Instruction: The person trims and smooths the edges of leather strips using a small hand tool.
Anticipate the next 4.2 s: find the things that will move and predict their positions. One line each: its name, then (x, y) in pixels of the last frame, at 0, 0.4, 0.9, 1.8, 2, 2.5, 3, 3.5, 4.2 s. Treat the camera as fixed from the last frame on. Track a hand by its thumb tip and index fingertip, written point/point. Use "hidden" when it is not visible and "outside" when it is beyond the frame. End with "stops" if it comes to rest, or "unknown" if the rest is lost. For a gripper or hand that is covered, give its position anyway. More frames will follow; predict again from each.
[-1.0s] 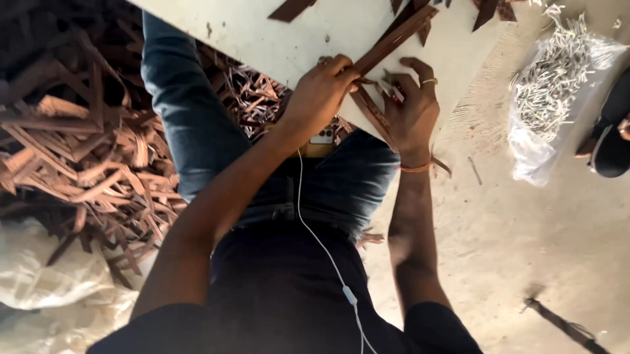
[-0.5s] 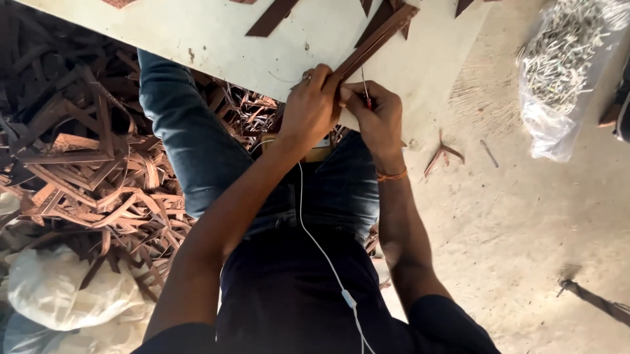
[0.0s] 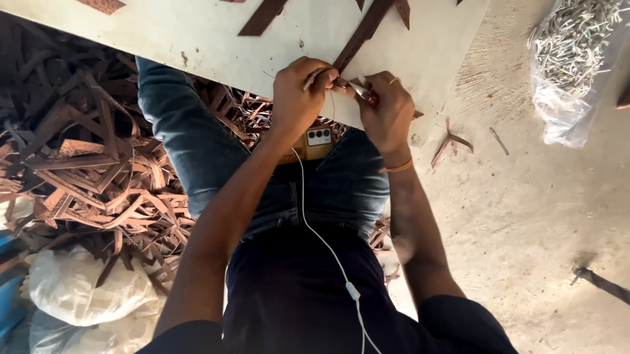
small red-handled metal snips: (363, 92) (371, 101) (351, 91) (357, 90) (353, 86) stops
right hand: (353, 90)/(361, 83) (354, 90)/(363, 68) (355, 94)/(351, 81) (356, 95)/(354, 83) (356, 92)/(354, 77) (353, 84)/(352, 77) (343, 86)/(346, 79) stops

